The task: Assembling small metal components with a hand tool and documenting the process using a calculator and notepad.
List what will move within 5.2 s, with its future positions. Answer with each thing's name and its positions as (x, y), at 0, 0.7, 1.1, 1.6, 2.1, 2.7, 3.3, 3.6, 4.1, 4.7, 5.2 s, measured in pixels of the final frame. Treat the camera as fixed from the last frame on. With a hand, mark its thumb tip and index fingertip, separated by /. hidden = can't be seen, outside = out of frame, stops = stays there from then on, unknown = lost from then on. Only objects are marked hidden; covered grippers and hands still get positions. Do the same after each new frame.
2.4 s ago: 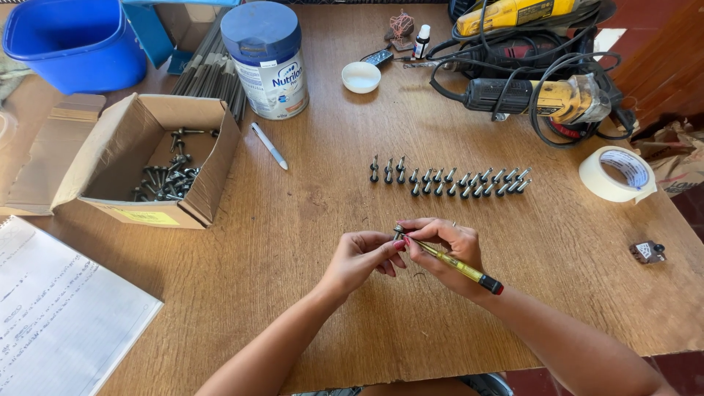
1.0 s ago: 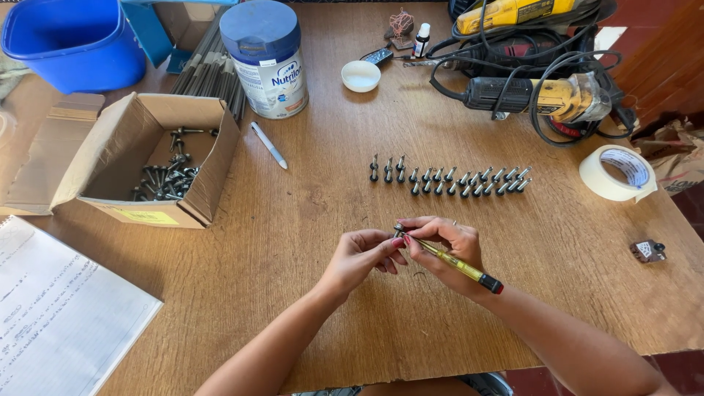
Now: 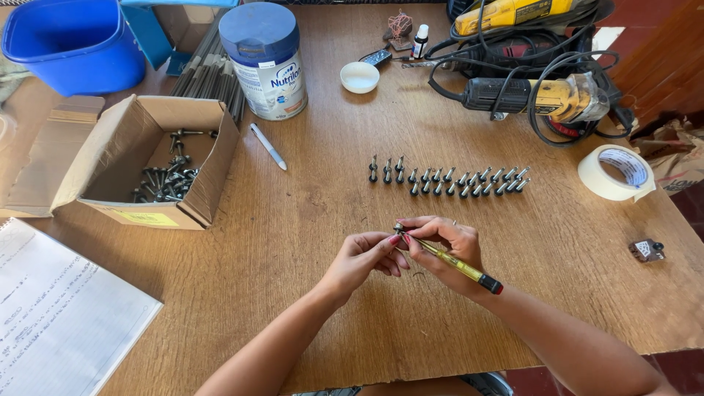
yellow screwdriver with black and red cap: (453, 262) (453, 261) (451, 261) (454, 262) (457, 243) (482, 234) (444, 322) (442, 319) (435, 300) (446, 294) (450, 256)
metal screw with washer: (397, 232) (397, 233) (397, 232) (398, 233) (393, 225) (401, 236) (325, 185) (168, 178) hidden hidden hidden
metal screw with washer: (373, 175) (373, 175) (373, 175) (373, 175) (373, 175) (373, 175) (373, 175) (373, 175) (373, 175) (374, 177) (410, 212)
left hand: (400, 236)/(409, 246) (401, 239)/(411, 248) (405, 242)/(407, 244) (399, 237)/(412, 246) (389, 230)/(404, 235) (401, 244)/(410, 246) (333, 193)/(331, 187) (179, 160)/(172, 154) (305, 164)/(294, 160) (375, 172)/(373, 169) (394, 212)/(394, 208)
right hand: (404, 241)/(410, 239) (405, 240)/(410, 238) (405, 240)/(409, 239) (405, 240)/(410, 239) (410, 218)/(410, 216) (432, 206)/(441, 197) (399, 306)/(401, 296) (400, 301)/(399, 296) (394, 282)/(397, 279) (406, 266)/(410, 269) (417, 223)/(418, 212)

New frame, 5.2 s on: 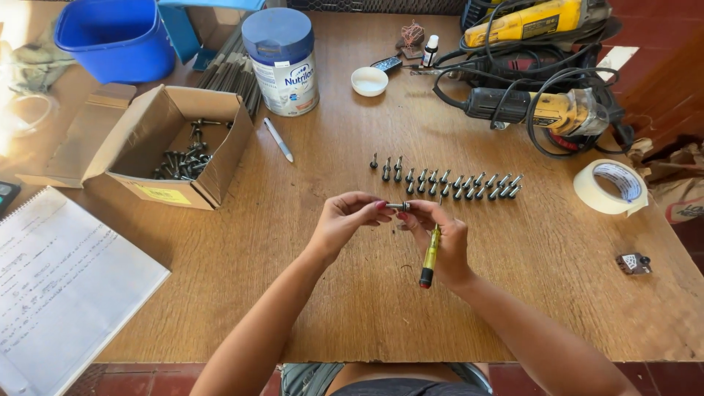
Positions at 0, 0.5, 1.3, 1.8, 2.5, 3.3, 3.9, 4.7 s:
metal screw with washer: (398, 206) (390, 222) (390, 216) (390, 216) (390, 217) (384, 221) (386, 219) (390, 216)
left hand: (383, 205)/(385, 202) (392, 222)/(396, 219) (390, 217)/(397, 221) (390, 219)/(397, 220) (390, 221)/(397, 222) (388, 226)/(388, 224) (384, 230)/(381, 227) (388, 220)/(392, 226)
right hand: (403, 215)/(406, 206) (396, 222)/(391, 209) (403, 223)/(407, 218) (396, 224)/(404, 225) (395, 224)/(401, 229) (390, 226)/(399, 232) (387, 227)/(396, 233) (392, 223)/(400, 229)

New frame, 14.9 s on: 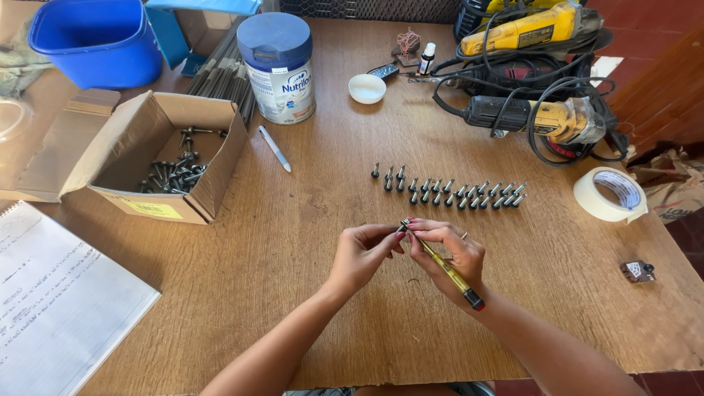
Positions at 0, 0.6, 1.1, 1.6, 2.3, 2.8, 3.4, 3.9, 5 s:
left hand: (402, 236)/(405, 229) (408, 243)/(406, 232) (403, 235)/(406, 229) (389, 239)/(398, 227) (404, 236)/(406, 229) (394, 237)/(398, 228) (391, 235)/(393, 223) (392, 238)/(392, 228) (396, 238)/(387, 234)

